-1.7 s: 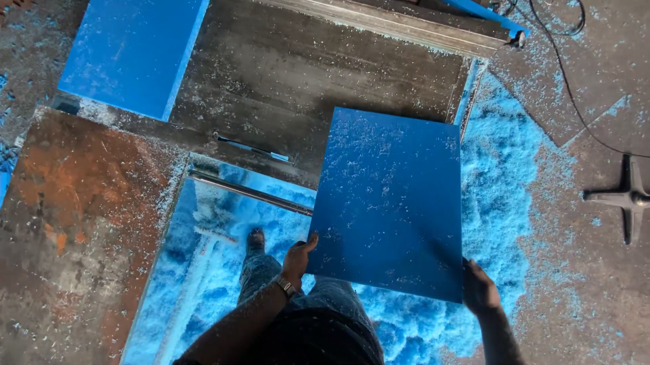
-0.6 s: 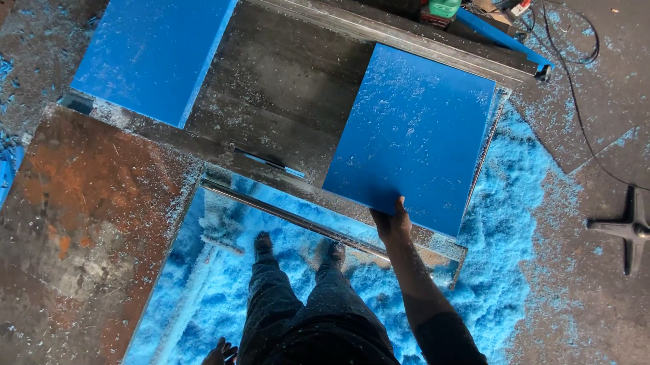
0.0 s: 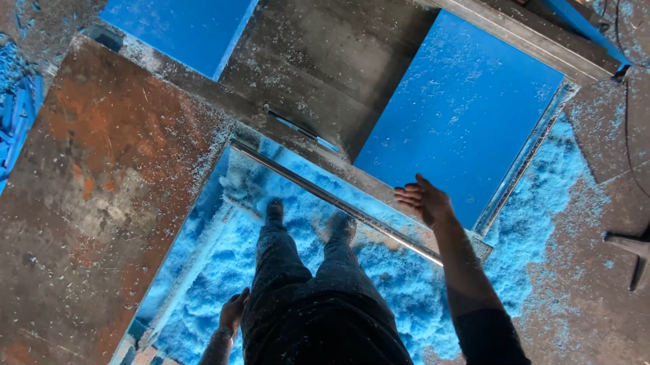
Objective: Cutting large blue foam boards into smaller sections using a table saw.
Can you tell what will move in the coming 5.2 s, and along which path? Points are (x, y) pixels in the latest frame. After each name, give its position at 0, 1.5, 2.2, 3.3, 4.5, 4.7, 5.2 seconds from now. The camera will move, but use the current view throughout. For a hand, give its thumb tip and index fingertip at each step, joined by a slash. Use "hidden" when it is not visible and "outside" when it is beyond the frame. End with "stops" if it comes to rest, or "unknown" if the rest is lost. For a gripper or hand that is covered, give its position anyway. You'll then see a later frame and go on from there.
blue foam board: (183, 25) (162, 16) (71, 184) outside (2, 335) hidden hidden
left hand: (245, 289)/(250, 298) (169, 71)/(168, 82) (116, 251)/(120, 261) (152, 344)/outside (280, 244)/(274, 237) (333, 228)/(327, 223) (418, 197)/(409, 189)
right hand: (424, 175)/(409, 186) (208, 200)/(203, 155) (215, 240)/(217, 225) (123, 357)/(127, 347) (350, 254)/(347, 255) (414, 264)/(410, 263) (486, 253)/(477, 251)

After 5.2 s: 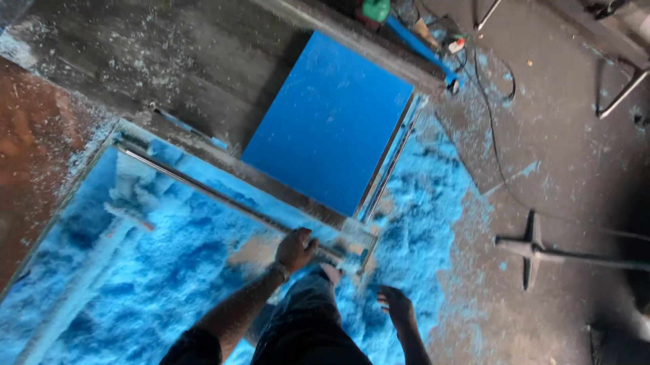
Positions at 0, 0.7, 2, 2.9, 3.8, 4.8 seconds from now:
blue foam board: (330, 122) (303, 117) (283, 88) (267, 101) (269, 93) (260, 93)
left hand: (317, 246)/(311, 238) (328, 195)/(301, 182) (309, 174)/(284, 184) (319, 154)/(282, 132) (312, 142)/(277, 124) (312, 142)/(270, 125)
right hand: (388, 297)/(382, 294) (395, 194)/(395, 205) (348, 105)/(332, 90) (331, 117)/(308, 92) (331, 112)/(306, 86) (325, 111)/(299, 85)

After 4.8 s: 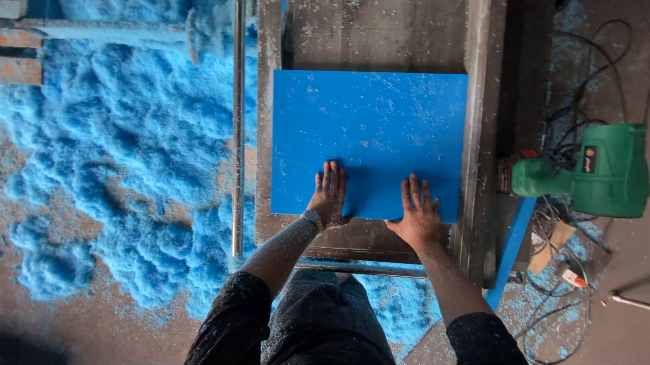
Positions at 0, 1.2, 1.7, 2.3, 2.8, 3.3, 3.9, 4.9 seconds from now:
blue foam board: (368, 145) (369, 130) (369, 121) (370, 116) (369, 114) (364, 107) (360, 95) (362, 78)
left hand: (346, 218)/(340, 169) (344, 201)/(344, 156) (348, 201)/(345, 149) (346, 197)/(344, 143) (346, 191)/(343, 138) (341, 186)/(339, 131) (340, 175)/(335, 117) (342, 146)/(340, 95)
right hand: (388, 220)/(403, 181) (389, 207)/(406, 169) (390, 201)/(408, 162) (392, 196)/(408, 156) (391, 191)/(408, 151) (388, 187)/(405, 144) (385, 175)/(401, 132) (385, 154)/(405, 113)

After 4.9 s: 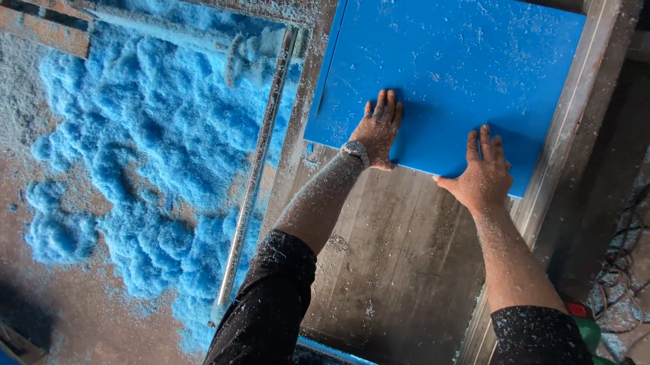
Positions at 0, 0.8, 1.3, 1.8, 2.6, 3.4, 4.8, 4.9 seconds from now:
blue foam board: (445, 81) (458, 7) outside stops
left hand: (389, 158)/(400, 101) (406, 97)/(412, 25) (406, 288)/(410, 274) (370, 331)/(370, 313) outside outside (174, 331)/(164, 319) (161, 314)/(153, 302)
right hand: (439, 175)/(472, 133) (403, 250)/(431, 231) (400, 273)/(424, 255) (416, 360)/(428, 348) (511, 325)/(508, 328) (543, 326)/(538, 332) (315, 258)/(339, 240) (306, 258)/(337, 241)

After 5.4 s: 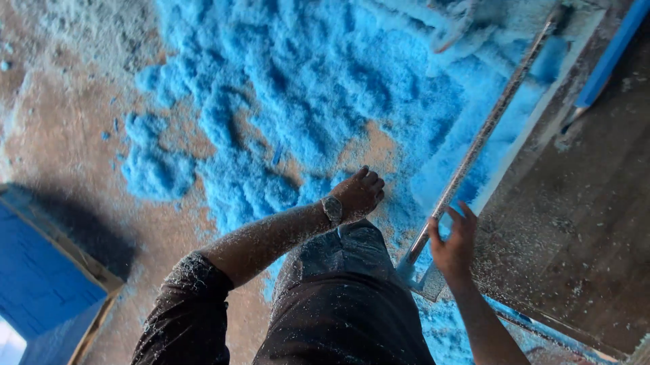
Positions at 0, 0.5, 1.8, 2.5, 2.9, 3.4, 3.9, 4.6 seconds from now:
blue foam board: outside outside outside outside outside outside outside (326, 43)
thin blue foam strip: (612, 53) (612, 53) (491, 123) (394, 60) outside outside stops
left hand: (373, 197)/(374, 192) (360, 145)/(361, 133) (411, 111)/(405, 106) (465, 8)/(448, 22) outside outside outside (267, 55)/(272, 70)
right hand: (427, 219)/(451, 207) (283, 115)/(288, 87) (514, 58)/(523, 70) (506, 33)/(489, 34) (475, 63)/(466, 80) unknown

